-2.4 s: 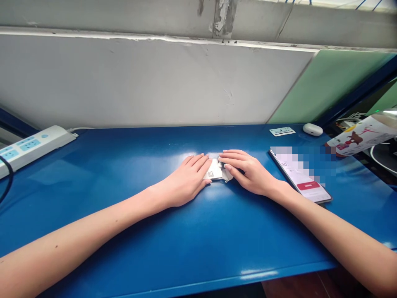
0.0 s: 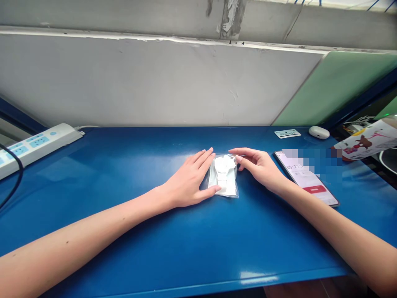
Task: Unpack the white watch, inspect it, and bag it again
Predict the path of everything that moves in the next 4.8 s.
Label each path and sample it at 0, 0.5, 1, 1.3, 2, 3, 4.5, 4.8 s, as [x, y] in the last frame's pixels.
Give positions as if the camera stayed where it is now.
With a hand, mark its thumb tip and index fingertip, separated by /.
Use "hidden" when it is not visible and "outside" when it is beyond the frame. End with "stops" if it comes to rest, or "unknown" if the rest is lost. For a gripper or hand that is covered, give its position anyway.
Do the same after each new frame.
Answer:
clear plastic bag with white card and round tag: [223, 175] [221, 176] [221, 176] [221, 175] [222, 174] [220, 173] [217, 171] [216, 171]
left hand: [220, 189]/[218, 155] [221, 189]/[217, 158] [220, 190]/[216, 157] [220, 190]/[215, 158] [219, 193]/[216, 159] [218, 191]/[211, 152] [214, 188]/[211, 158] [214, 187]/[210, 157]
right hand: [234, 158]/[228, 154] [228, 186]/[221, 158] [230, 193]/[224, 156] [230, 193]/[224, 155] [231, 192]/[226, 154] [230, 191]/[225, 154] [224, 187]/[222, 152] [226, 186]/[223, 151]

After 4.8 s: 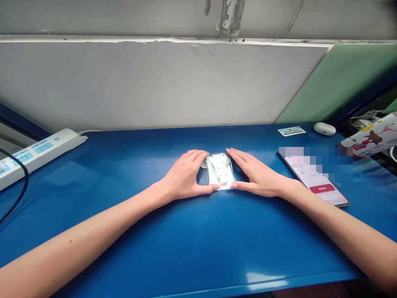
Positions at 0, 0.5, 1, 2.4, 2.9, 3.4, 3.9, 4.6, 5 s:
clear plastic bag with white card and round tag: [220, 171] [218, 169] [213, 167] [214, 164] [215, 164] [215, 164] [216, 164] [215, 158] [215, 158]
left hand: [218, 188]/[213, 158] [216, 182]/[210, 154] [208, 173]/[208, 151] [214, 177]/[208, 155] [210, 180]/[206, 155] [209, 179]/[205, 155] [210, 176]/[205, 154] [204, 166]/[203, 140] [206, 172]/[204, 145]
right hand: [230, 187]/[226, 151] [224, 172]/[219, 149] [230, 161]/[226, 153] [226, 174]/[223, 150] [226, 178]/[225, 149] [226, 180]/[225, 151] [227, 180]/[225, 150] [235, 160]/[233, 162] [232, 163]/[229, 153]

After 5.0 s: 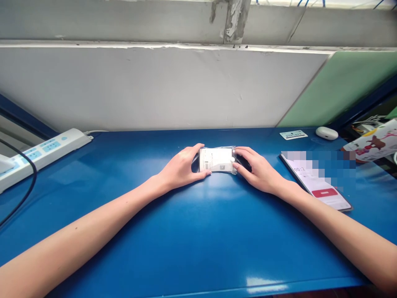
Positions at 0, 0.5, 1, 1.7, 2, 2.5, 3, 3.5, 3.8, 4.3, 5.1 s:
left hand: [209, 173]/[206, 147] [212, 178]/[206, 156] [214, 179]/[208, 155] [214, 176]/[210, 158] [213, 176]/[210, 158] [213, 176]/[209, 160] [208, 172]/[206, 156] [212, 175]/[208, 155] [212, 173]/[208, 156] [213, 175]/[210, 158] [212, 171]/[208, 157]
right hand: [234, 165]/[231, 155] [231, 173]/[231, 152] [230, 176]/[230, 154] [232, 164]/[225, 155] [234, 164]/[225, 151] [236, 161]/[223, 154] [240, 162]/[231, 163] [232, 166]/[227, 156] [231, 169]/[226, 162] [230, 171]/[226, 168] [236, 166]/[229, 163]

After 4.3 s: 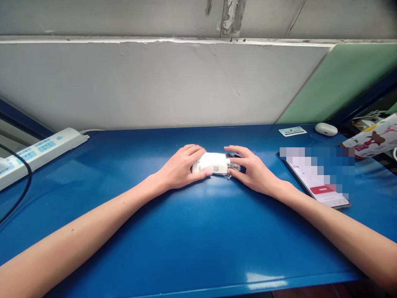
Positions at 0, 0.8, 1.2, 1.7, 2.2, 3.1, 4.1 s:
white wristwatch: hidden hidden hidden hidden [232, 159] [234, 157] [240, 144]
left hand: [210, 174]/[208, 156] [209, 169]/[205, 155] [209, 168]/[206, 155] [210, 172]/[207, 155] [209, 169]/[206, 155] [211, 170]/[206, 156] [209, 169]/[204, 149]
right hand: [228, 169]/[224, 166] [233, 164]/[227, 161] [237, 164]/[231, 158] [228, 170]/[224, 158] [233, 165]/[231, 159] [237, 161]/[231, 157] [251, 144]/[246, 139]

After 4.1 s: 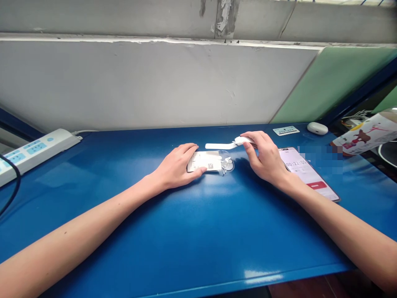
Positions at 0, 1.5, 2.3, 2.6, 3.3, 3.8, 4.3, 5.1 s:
clear plastic bag with white card and round tag: [209, 162] [198, 156] stops
white wristwatch: [236, 143] [223, 131] [215, 137] [212, 138] [211, 138] [210, 138] [210, 139] [213, 137]
left hand: [205, 168]/[200, 149] [210, 155]/[212, 154] [224, 158]/[229, 169] [221, 159]/[226, 167] [215, 161]/[226, 169] [216, 161]/[225, 169] [214, 162]/[224, 167] [221, 155]/[227, 162]
right hand: [246, 143]/[241, 139] [209, 126]/[216, 136] [211, 123]/[197, 134] [214, 121]/[197, 136] [218, 120]/[196, 132] [216, 121]/[195, 135] [216, 116]/[196, 130] [212, 120]/[209, 130]

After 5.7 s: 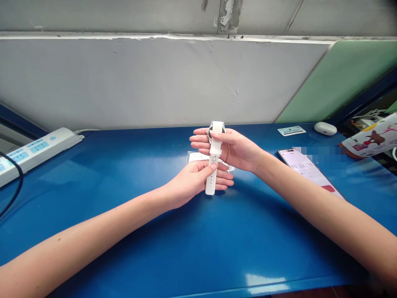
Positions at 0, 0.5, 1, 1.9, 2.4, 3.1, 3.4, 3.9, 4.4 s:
white wristwatch: [216, 139] [218, 140] [218, 139] [217, 142] [231, 126] [214, 143] [213, 146] [216, 149] [217, 150]
left hand: [228, 162]/[231, 173] [229, 162]/[233, 173] [227, 164]/[232, 174] [230, 170]/[234, 176] [231, 171]/[235, 159] [232, 165]/[229, 169] [232, 162]/[232, 169] [232, 166]/[233, 172] [231, 164]/[231, 173]
right hand: [209, 134]/[198, 132] [208, 141]/[196, 131] [208, 137]/[197, 131] [212, 128]/[197, 134] [236, 109]/[222, 111] [213, 131]/[212, 136] [208, 133]/[201, 139] [212, 129]/[199, 136] [222, 113]/[201, 131]

